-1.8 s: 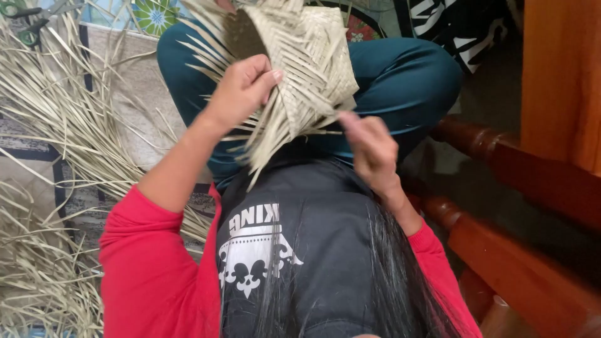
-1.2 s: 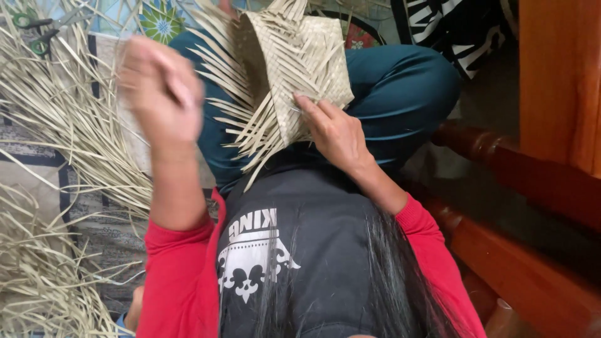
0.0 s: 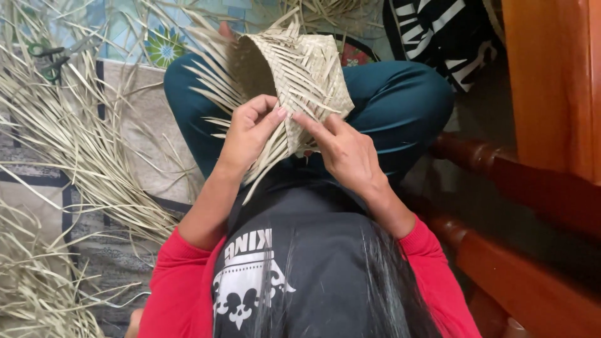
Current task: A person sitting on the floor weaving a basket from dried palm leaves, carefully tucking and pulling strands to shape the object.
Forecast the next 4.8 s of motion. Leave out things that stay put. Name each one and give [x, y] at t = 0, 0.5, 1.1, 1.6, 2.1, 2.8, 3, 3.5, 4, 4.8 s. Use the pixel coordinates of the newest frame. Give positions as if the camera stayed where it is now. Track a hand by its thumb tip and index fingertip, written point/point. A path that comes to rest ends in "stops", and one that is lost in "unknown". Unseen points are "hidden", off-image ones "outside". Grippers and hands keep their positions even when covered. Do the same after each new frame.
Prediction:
woven palm-leaf basket: [289, 86] [301, 84] [302, 88] [304, 92] [297, 96] [296, 93] stops
small metal weaving tool: hidden hidden [321, 120] [327, 130] [328, 128] [321, 132] [325, 131] [365, 110] hidden hidden
left hand: [287, 111]/[289, 112] [294, 110]/[294, 105] [292, 110]/[293, 109] [288, 117]/[291, 119] [291, 99]/[283, 122] [283, 101]/[281, 118] [283, 96]/[279, 121] [294, 121]/[288, 121] stops
right hand: [317, 131]/[298, 110] [314, 128]/[306, 100] [321, 119]/[314, 111] [323, 129]/[319, 119] [310, 126]/[315, 131] [306, 131]/[311, 137] [307, 129]/[312, 137] [361, 112]/[353, 85] [322, 137]/[304, 121] [312, 132]/[300, 117]

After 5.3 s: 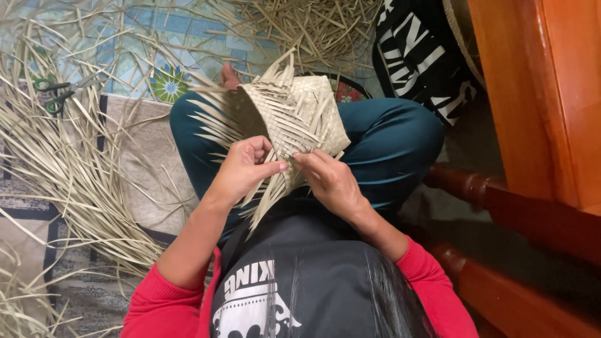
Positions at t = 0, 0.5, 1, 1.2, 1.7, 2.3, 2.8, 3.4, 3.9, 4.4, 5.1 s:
woven palm-leaf basket: [293, 124] [288, 127] [292, 131] [292, 133] [293, 132] [291, 132] [291, 129] [290, 128] [285, 120] [286, 139] [284, 143]
small metal weaving tool: hidden hidden hidden hidden hidden hidden hidden hidden hidden [397, 183] [324, 150]
left hand: [287, 167]/[278, 160] [278, 149]/[273, 161] [277, 157]/[282, 151] [276, 151]/[283, 159] [276, 172]/[277, 179] [281, 164]/[282, 161] [284, 133]/[279, 153] [283, 156]/[270, 142] [273, 135]/[277, 126] [288, 160]/[286, 158] [291, 166]/[295, 161]
right hand: [298, 164]/[292, 161] [295, 163]/[295, 163] [301, 165]/[304, 162] [303, 168]/[307, 163] [305, 165]/[307, 161] [304, 168]/[307, 164] [303, 165]/[300, 164] [308, 168]/[299, 157] [316, 167]/[300, 149] [368, 179]/[392, 156] [300, 165]/[301, 138]

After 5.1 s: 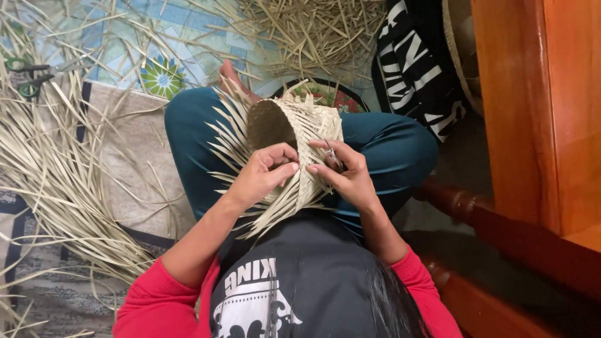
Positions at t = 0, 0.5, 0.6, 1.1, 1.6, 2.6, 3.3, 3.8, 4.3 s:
woven palm-leaf basket: [293, 146] [296, 138] [299, 137] [298, 135] [299, 135] [298, 133] [300, 134] [304, 135] [305, 137]
left hand: [298, 169]/[301, 165] [289, 147]/[293, 145] [289, 144]/[292, 144] [291, 150]/[288, 152] [286, 151]/[283, 151] [283, 157]/[287, 154] [282, 160]/[278, 162] [288, 138]/[278, 150] [282, 160]/[284, 145]
right hand: [307, 169]/[311, 143] [336, 159]/[329, 133] [330, 172]/[316, 154] [325, 174]/[304, 155] [314, 173]/[295, 154] [318, 169]/[296, 150] [311, 170]/[298, 158] [315, 171]/[302, 159] [311, 170]/[303, 149]

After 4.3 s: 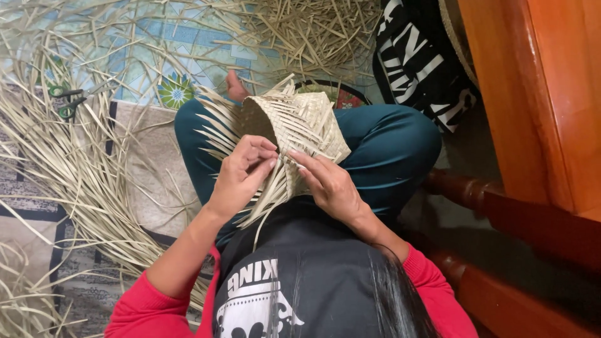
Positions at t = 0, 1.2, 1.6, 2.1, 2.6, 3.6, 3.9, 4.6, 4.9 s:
woven palm-leaf basket: [293, 137] [293, 140] [294, 140] [295, 141] [293, 139] [289, 140] [279, 144] [264, 145] [261, 144]
left hand: [273, 162]/[273, 147] [276, 166]/[279, 165] [275, 165]/[280, 164] [276, 165]/[281, 162] [274, 156]/[278, 162] [283, 172]/[273, 173] [276, 168]/[267, 173] [258, 165]/[250, 173] [253, 172]/[250, 162]
right hand: [301, 169]/[289, 150] [300, 170]/[288, 156] [300, 170]/[290, 158] [299, 171]/[289, 159] [299, 170]/[289, 158] [308, 179]/[288, 165] [311, 179]/[277, 166] [336, 182]/[314, 175] [294, 172]/[266, 161]

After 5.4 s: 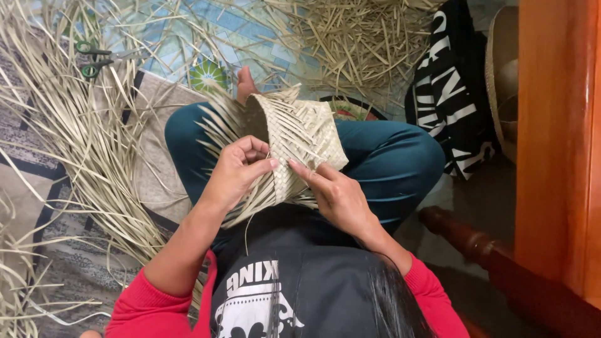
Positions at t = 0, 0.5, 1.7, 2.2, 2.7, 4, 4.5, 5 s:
woven palm-leaf basket: [291, 144] [310, 152] [301, 150] [299, 147] [302, 148] stops
left hand: [279, 165]/[272, 154] [304, 168]/[295, 157] [290, 170]/[288, 156] [283, 171]/[283, 159] [262, 149]/[270, 134] [287, 192]/[291, 194] [289, 171]/[294, 171] [293, 171]/[294, 171]
right hand: [310, 181]/[289, 162] [341, 193]/[313, 172] [318, 182]/[302, 168] [313, 178]/[296, 167] [311, 177]/[301, 171] [313, 175]/[309, 168] stops

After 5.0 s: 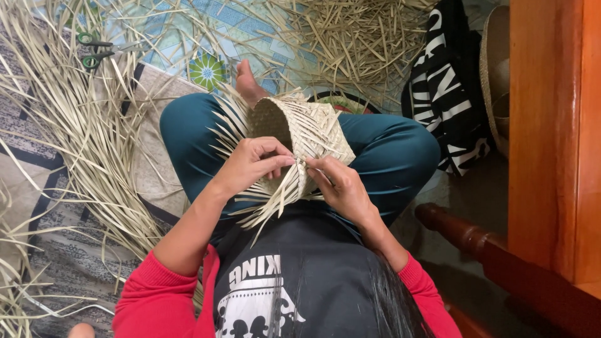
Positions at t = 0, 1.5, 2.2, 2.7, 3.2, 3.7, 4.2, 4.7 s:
woven palm-leaf basket: [300, 144] [298, 143] [296, 141] [296, 140] [297, 138] [295, 136] [297, 133] [295, 131]
left hand: [290, 162]/[291, 162] [291, 161]/[278, 163] [282, 152]/[275, 157] [284, 152]/[278, 151] [292, 161]/[287, 151] [291, 158]/[288, 152] [287, 170]/[284, 158] [286, 157]/[280, 161]
right hand: [310, 169]/[307, 160] [320, 185]/[296, 165] [344, 195]/[320, 179] [317, 183]/[296, 169] [320, 182]/[296, 162] [310, 176]/[294, 163] [311, 175]/[294, 163] [311, 174]/[298, 168]

